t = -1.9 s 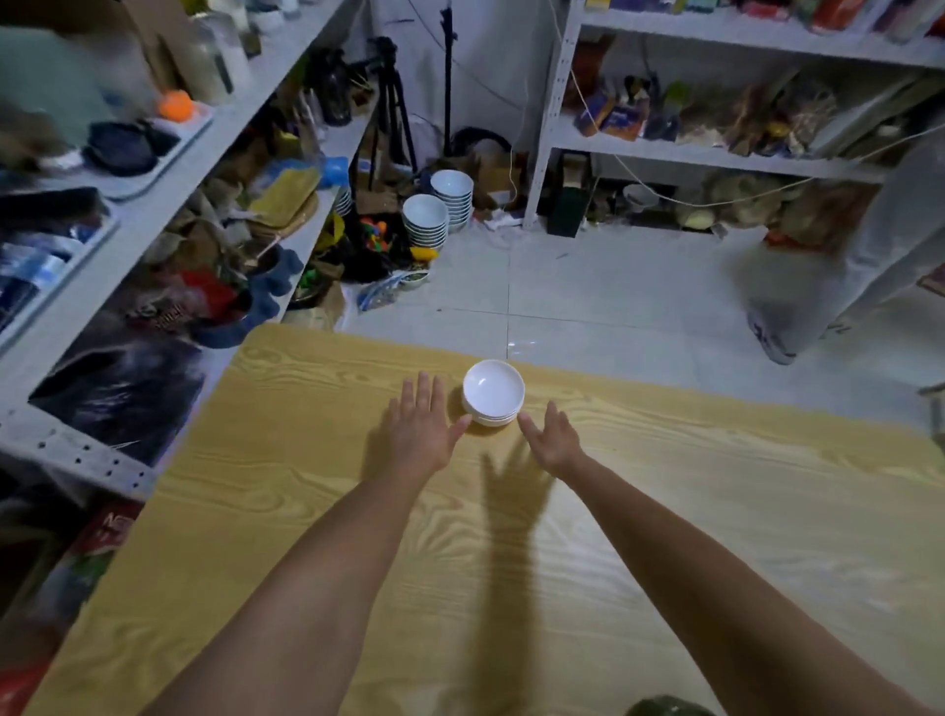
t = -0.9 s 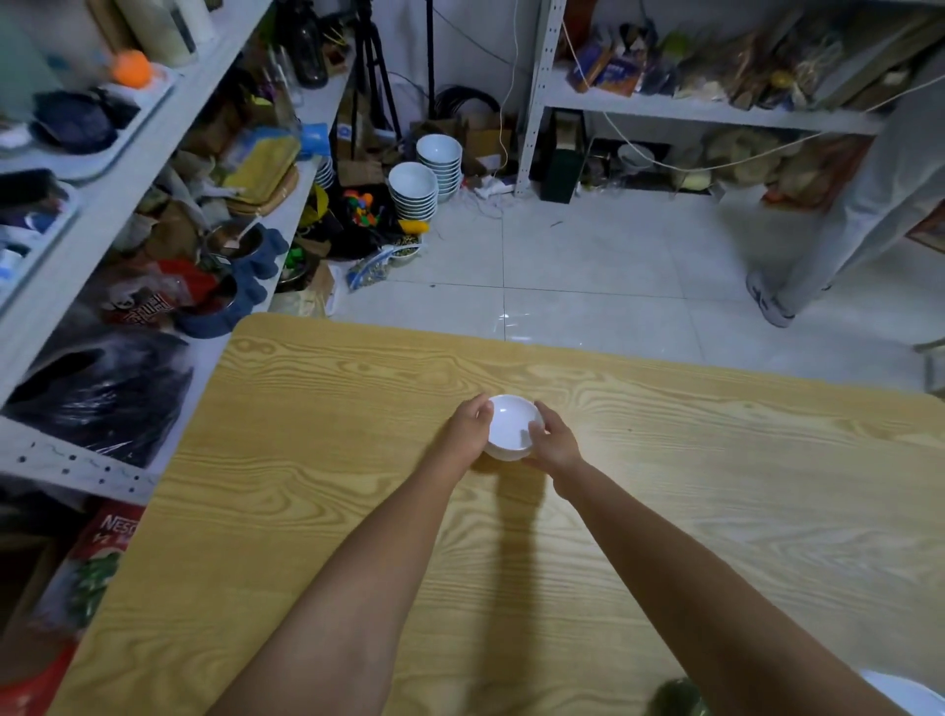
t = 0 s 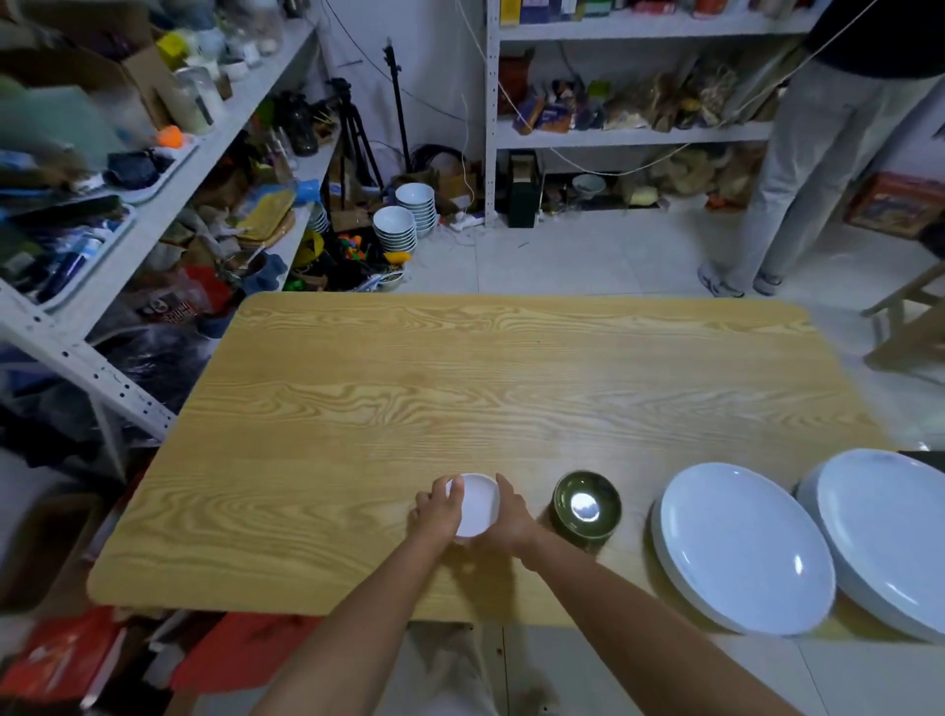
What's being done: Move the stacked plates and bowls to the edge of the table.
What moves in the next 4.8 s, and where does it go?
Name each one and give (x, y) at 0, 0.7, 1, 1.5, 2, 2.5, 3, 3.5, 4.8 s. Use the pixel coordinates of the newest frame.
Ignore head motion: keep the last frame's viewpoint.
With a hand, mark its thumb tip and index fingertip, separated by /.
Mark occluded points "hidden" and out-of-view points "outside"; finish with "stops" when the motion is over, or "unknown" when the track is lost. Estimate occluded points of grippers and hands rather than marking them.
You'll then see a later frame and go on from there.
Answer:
stack of small white bowls: (472, 505) (513, 524) stops
stack of dark green bowls: (586, 506) (586, 506) (588, 514) (612, 546) (636, 578) stops
left hand: (455, 479)/(448, 478) (525, 465)/(510, 455) (599, 475)/(584, 478) (641, 500)/(623, 540) (676, 534)/(652, 569) (667, 475)/(646, 472) (683, 495)/(676, 530) (685, 504)/(669, 536) (671, 509)/(674, 558)
right hand: (454, 537)/(498, 475) (533, 555)/(530, 553) (589, 520)/(588, 524) (600, 551)/(608, 549) (636, 580)/(637, 575) (741, 634)/(674, 646) (738, 609)/(652, 584) (730, 606)/(642, 582) (718, 597)/(646, 577)

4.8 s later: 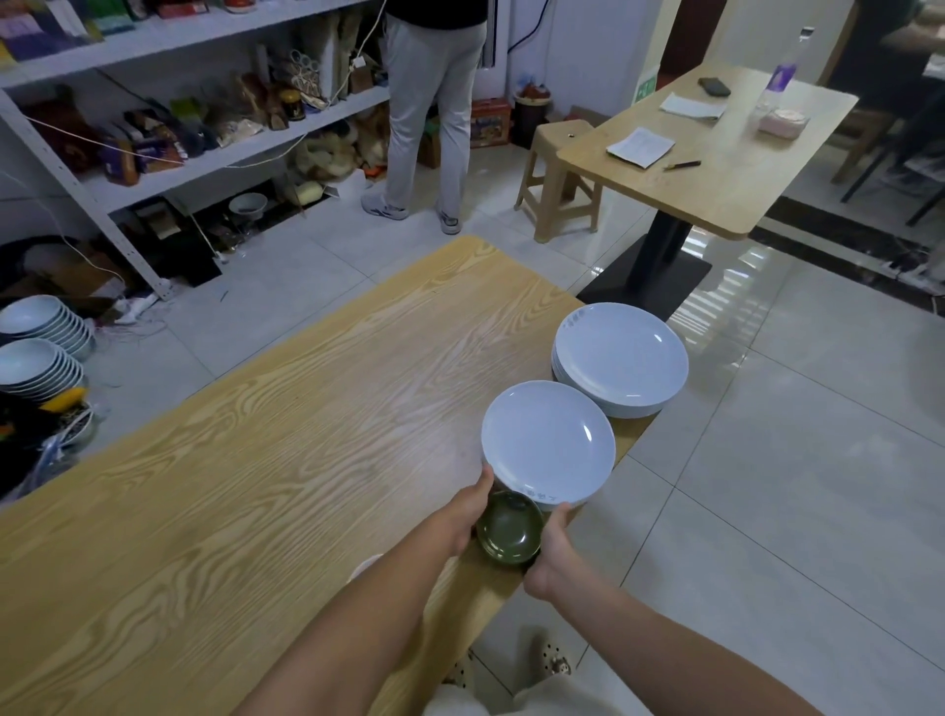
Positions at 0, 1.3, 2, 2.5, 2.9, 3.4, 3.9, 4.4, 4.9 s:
stack of small white bowls: (366, 568) (463, 594) stops
left hand: (494, 460)/(520, 491) (447, 522)/(459, 569) (457, 489)/(472, 521) (487, 470)/(489, 498) (495, 404)/(493, 420) (544, 343)/(516, 358) (567, 320)/(556, 340) (564, 319)/(553, 345) (504, 390)/(492, 400)
right hand: (560, 494)/(514, 521) (525, 546)/(476, 579) (555, 514)/(545, 541) (550, 492)/(528, 519) (607, 447)/(584, 468) (672, 400)/(643, 434) (672, 362)/(649, 379) (664, 364)/(643, 387) (583, 410)/(562, 445)

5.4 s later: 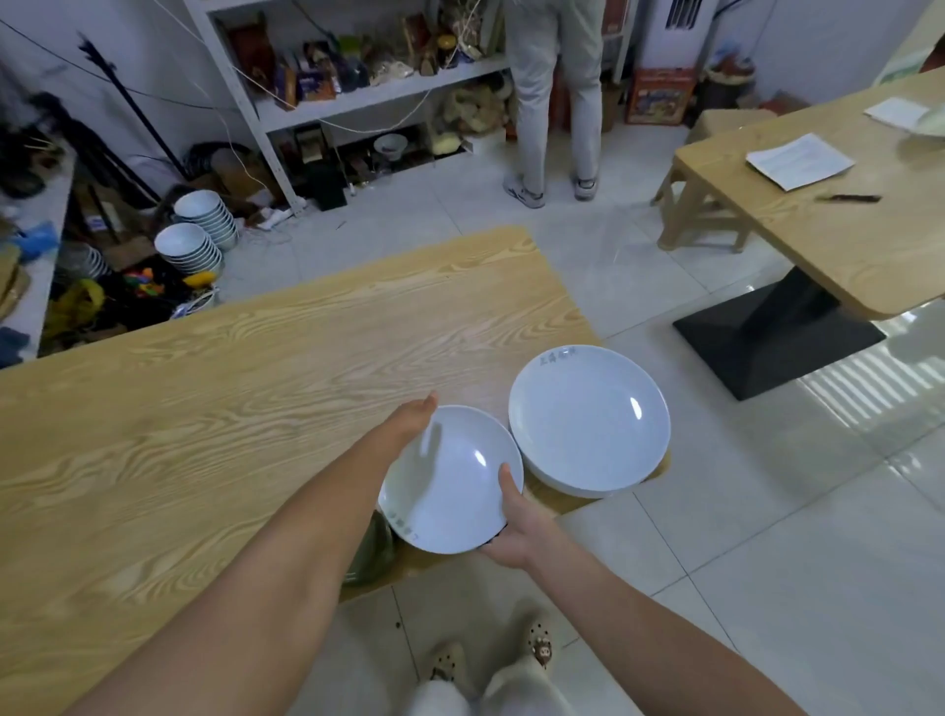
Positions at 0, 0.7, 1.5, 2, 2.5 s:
left hand: (437, 394)/(428, 403) (366, 469)/(347, 491) (280, 516)/(269, 561) (283, 506)/(272, 535) (285, 511)/(280, 538)
right hand: (497, 457)/(466, 476) (374, 494)/(353, 538) (302, 526)/(275, 581) (303, 529)/(280, 580) (277, 562)/(298, 590)

